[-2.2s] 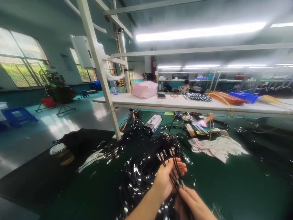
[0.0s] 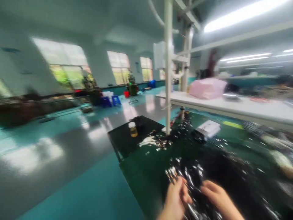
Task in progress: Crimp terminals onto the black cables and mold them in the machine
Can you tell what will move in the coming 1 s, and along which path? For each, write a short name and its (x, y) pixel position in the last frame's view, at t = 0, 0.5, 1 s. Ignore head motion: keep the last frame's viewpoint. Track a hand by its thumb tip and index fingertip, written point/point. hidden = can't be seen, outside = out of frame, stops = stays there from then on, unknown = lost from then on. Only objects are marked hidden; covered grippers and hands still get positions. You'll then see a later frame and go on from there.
bundle of black cables with metal terminals: (192, 209) (215, 196) outside
left hand: (180, 176)/(184, 182) (205, 174)/(209, 177) outside

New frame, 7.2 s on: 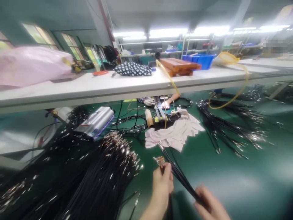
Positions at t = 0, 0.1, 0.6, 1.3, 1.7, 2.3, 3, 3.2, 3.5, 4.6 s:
bundle of black cables with metal terminals: (183, 182) (189, 186) outside hidden hidden hidden hidden hidden hidden hidden
left hand: (170, 160)/(171, 166) (165, 159)/(168, 165) (196, 211)/(194, 197) unknown

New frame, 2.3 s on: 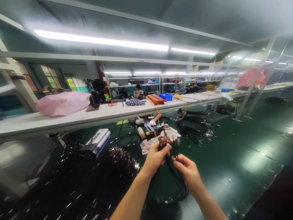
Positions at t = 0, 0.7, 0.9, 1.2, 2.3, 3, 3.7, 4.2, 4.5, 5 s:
bundle of black cables with metal terminals: (179, 183) (180, 181) (180, 183) (179, 181) (187, 195) (171, 182) (165, 175) (175, 162) (176, 175) (175, 156)
left hand: (171, 145)/(171, 142) (168, 142)/(168, 145) (165, 142)/(166, 146) (166, 146)/(167, 143) (165, 157)/(165, 157) (162, 155)/(163, 157) (148, 153)/(148, 157) (151, 150)/(151, 154) (160, 153)/(158, 153) (176, 138)/(178, 144)
right hand: (174, 161)/(174, 161) (171, 154)/(169, 159) (172, 151)/(171, 154) (167, 152)/(167, 156) (173, 170)/(175, 175) (162, 159)/(163, 163) (178, 172)/(175, 171) (157, 177)/(158, 178) (171, 150)/(172, 155) (176, 162)/(169, 162)

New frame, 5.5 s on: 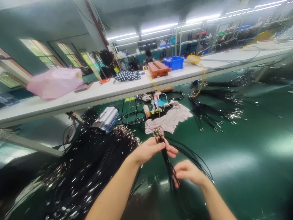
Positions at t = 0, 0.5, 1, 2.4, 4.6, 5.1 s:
bundle of black cables with metal terminals: (170, 168) (171, 169) (170, 167) (168, 169) (188, 156) (183, 161)
left hand: (168, 145)/(170, 150) (171, 138)/(176, 143) (167, 135)/(169, 141) (165, 138)/(165, 142) (186, 136)/(185, 131) (135, 170)/(136, 164)
right hand: (173, 163)/(172, 166) (170, 157)/(168, 156) (167, 159)/(167, 160) (169, 160)/(167, 149) unknown

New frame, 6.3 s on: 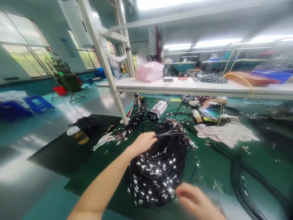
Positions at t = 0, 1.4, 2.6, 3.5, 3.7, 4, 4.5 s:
bundle of black cables with metal terminals: (165, 134) (188, 198) (216, 186) (208, 182) (207, 177) (207, 180) (232, 186)
left hand: (156, 139)/(155, 142) (191, 156)/(194, 160) (204, 166)/(206, 169) (202, 166)/(210, 170) (209, 163)/(216, 169) (210, 163)/(211, 176) (224, 163)/(230, 172)
right hand: (181, 197)/(177, 195) (233, 218)/outside (213, 149)/(207, 147) (216, 142)/(211, 144) (210, 142)/(204, 143) (233, 124)/(216, 117) (219, 133)/(208, 129)

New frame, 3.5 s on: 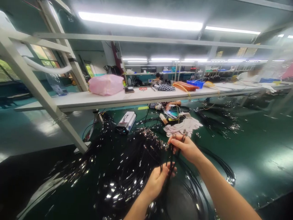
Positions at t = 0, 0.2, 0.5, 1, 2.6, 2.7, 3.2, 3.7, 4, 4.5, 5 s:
bundle of black cables with metal terminals: (170, 177) (169, 173) (171, 174) (181, 171) (200, 188) (206, 181) (216, 168) (212, 154) (208, 160) (205, 154) (205, 154)
left hand: (167, 164)/(174, 163) (171, 159)/(177, 161) (172, 158)/(175, 169) (178, 155)/(183, 160) (159, 142)/(163, 152) (169, 139)/(174, 149) (184, 136)/(189, 142) (196, 131)/(191, 132) (206, 165)/(197, 155) (199, 169)/(193, 159) outside/(129, 215)
right hand: (171, 139)/(168, 142) (167, 141)/(164, 143) (177, 122)/(168, 119) (170, 132)/(164, 131) (197, 146)/(196, 143) (200, 143)/(197, 139) (199, 146)/(196, 143) (200, 140)/(201, 145) (201, 144)/(203, 146) (184, 149)/(182, 149) (113, 196)/(122, 181)

